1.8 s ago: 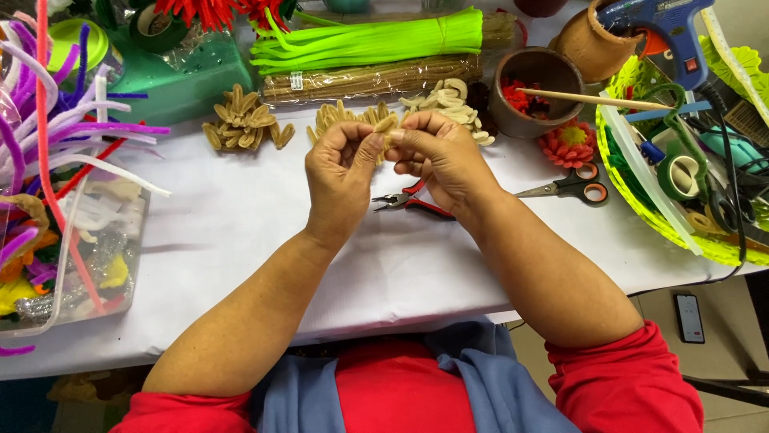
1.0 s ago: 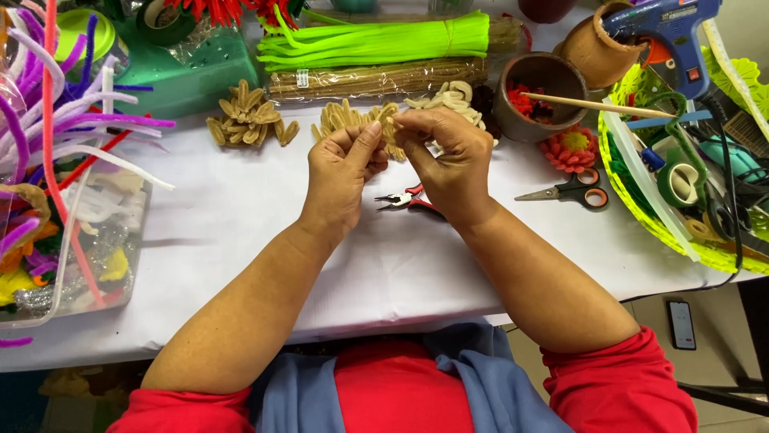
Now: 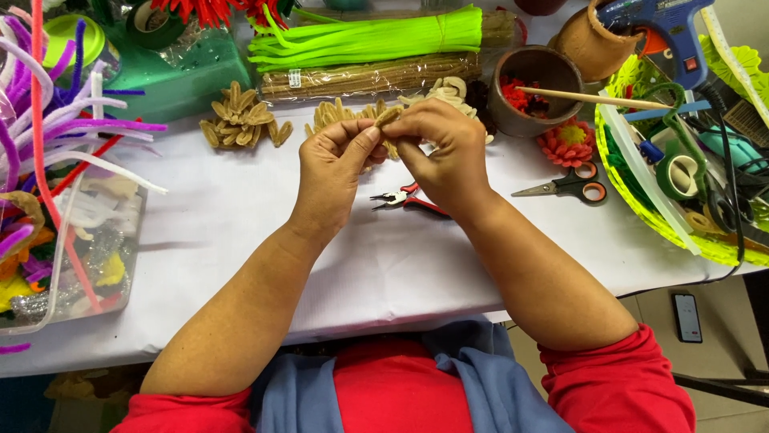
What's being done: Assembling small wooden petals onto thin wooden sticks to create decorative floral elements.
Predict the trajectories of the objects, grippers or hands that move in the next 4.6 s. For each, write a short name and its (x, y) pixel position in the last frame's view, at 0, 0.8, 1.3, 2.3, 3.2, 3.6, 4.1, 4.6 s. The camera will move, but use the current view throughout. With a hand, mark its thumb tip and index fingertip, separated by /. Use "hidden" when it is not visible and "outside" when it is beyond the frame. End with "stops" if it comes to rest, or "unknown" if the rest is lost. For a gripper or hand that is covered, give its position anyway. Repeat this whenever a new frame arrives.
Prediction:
left hand: (376, 131)/(378, 125) (386, 136)/(388, 137) (391, 145)/(391, 148) (376, 136)/(376, 137) (376, 137)/(378, 138) (377, 134)/(379, 138) (376, 144)/(378, 146) (375, 141)/(377, 146)
right hand: (393, 132)/(385, 133) (385, 125)/(391, 121) (391, 123)/(388, 107) (383, 137)/(388, 136) (388, 131)/(388, 130) (388, 132)/(386, 127) (387, 138)/(381, 147) (390, 136)/(390, 139)

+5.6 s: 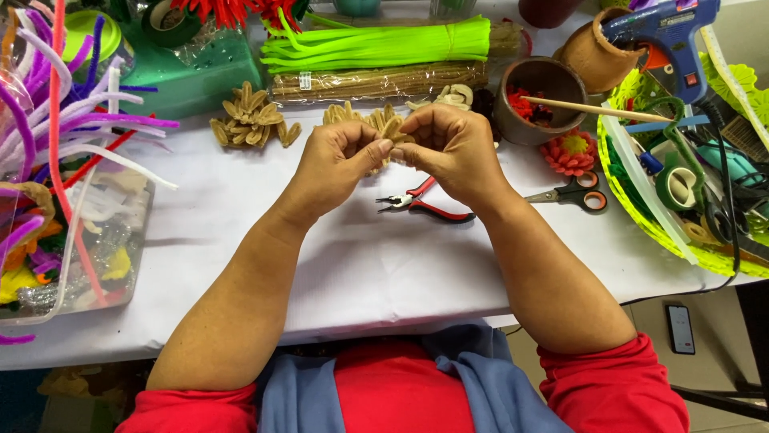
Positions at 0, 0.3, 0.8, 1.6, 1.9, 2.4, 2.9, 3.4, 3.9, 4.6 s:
red-and-black-handled pliers: (413, 202) (413, 202) (413, 202) (413, 202) (413, 202) (413, 202) (411, 194) (400, 146) (373, 151) (373, 146)
folded tan pipe-cleaner petal: (394, 132) (392, 137) (391, 145) (393, 166) (393, 177) (384, 152) (367, 130) (361, 114) (361, 124) (363, 133)
left hand: (389, 144)/(387, 150) (381, 135)/(381, 143) (388, 156)/(384, 162) (386, 182)/(384, 189) (389, 194)/(387, 199) (385, 165)/(389, 118) (364, 124)/(357, 117) (349, 107)/(346, 107) (356, 116)/(349, 119) (357, 122)/(350, 128)
right hand: (390, 153)/(398, 130) (395, 142)/(399, 126) (402, 153)/(403, 141) (400, 175)/(388, 142) (400, 182)/(392, 167) (404, 184)/(403, 158) (429, 208)/(423, 189) (399, 144)/(389, 133) (380, 154)/(367, 146) (378, 152)/(370, 164)

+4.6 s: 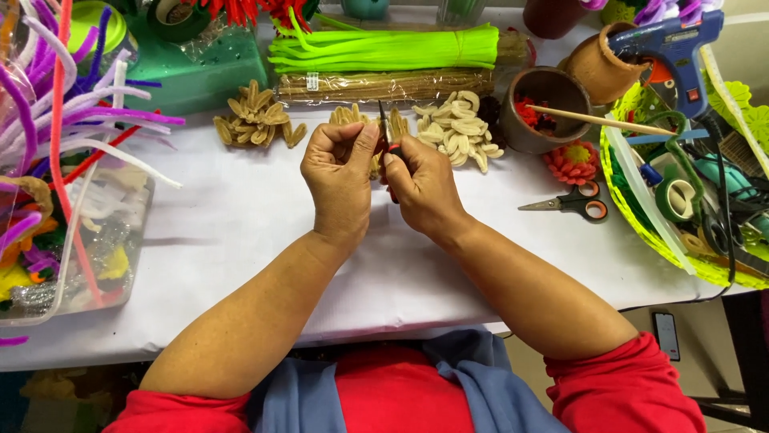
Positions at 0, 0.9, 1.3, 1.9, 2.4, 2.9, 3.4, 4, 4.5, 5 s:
red-and-black-handled pliers: (387, 149) (392, 142) (390, 142) (396, 142) (402, 142) (408, 143) (407, 142) (439, 212) stops
folded tan pipe-cleaner petal: (376, 136) (389, 132) (388, 131) (399, 131) (408, 132) (411, 131) (406, 119) (403, 123) (450, 140) (455, 146)
left hand: (371, 125)/(363, 131) (371, 120)/(363, 128) (361, 119)/(353, 126) (371, 122)/(361, 128) (376, 120)/(365, 129) (373, 120)/(364, 128) (365, 113)/(357, 120) (383, 130)/(359, 92) (418, 157)/(396, 108) (413, 150)/(388, 95)
right hand: (390, 155)/(381, 167) (388, 150)/(383, 147) (384, 149)/(379, 149) (388, 151)/(386, 152) (391, 152)/(390, 154) (391, 145)/(389, 158) (394, 151)/(386, 148) (413, 155)/(410, 141) (419, 137)/(420, 135) (422, 130)/(422, 132)

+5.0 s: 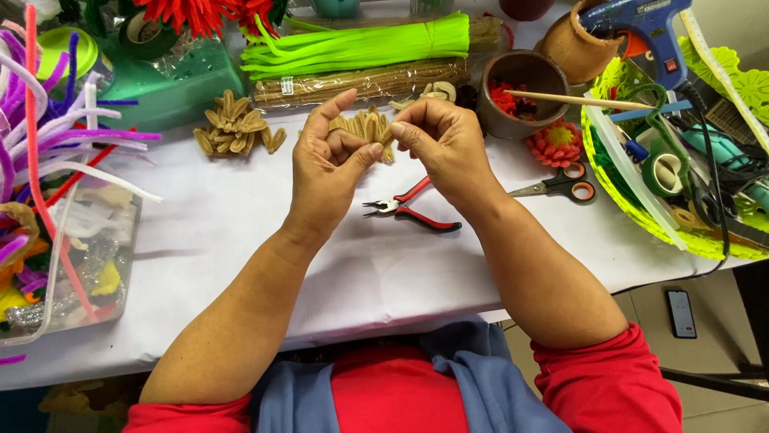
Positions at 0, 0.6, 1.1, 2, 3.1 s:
folded tan pipe-cleaner petal: (387, 140) (231, 83) (213, 104) stops
short tan pipe-cleaner piece: hidden hidden hidden (330, 126) (370, 112)
short tan pipe-cleaner piece: hidden hidden hidden (358, 128) (409, 116)
left hand: (383, 145)/(354, 93) (234, 90)/(231, 93) (197, 93)/(202, 101) (344, 120)/(343, 111) (386, 147)/(377, 126)
right hand: (389, 124)/(391, 127) (385, 143)/(380, 137) (331, 172)/(330, 152) (375, 138)/(371, 129) (407, 106)/(416, 94)

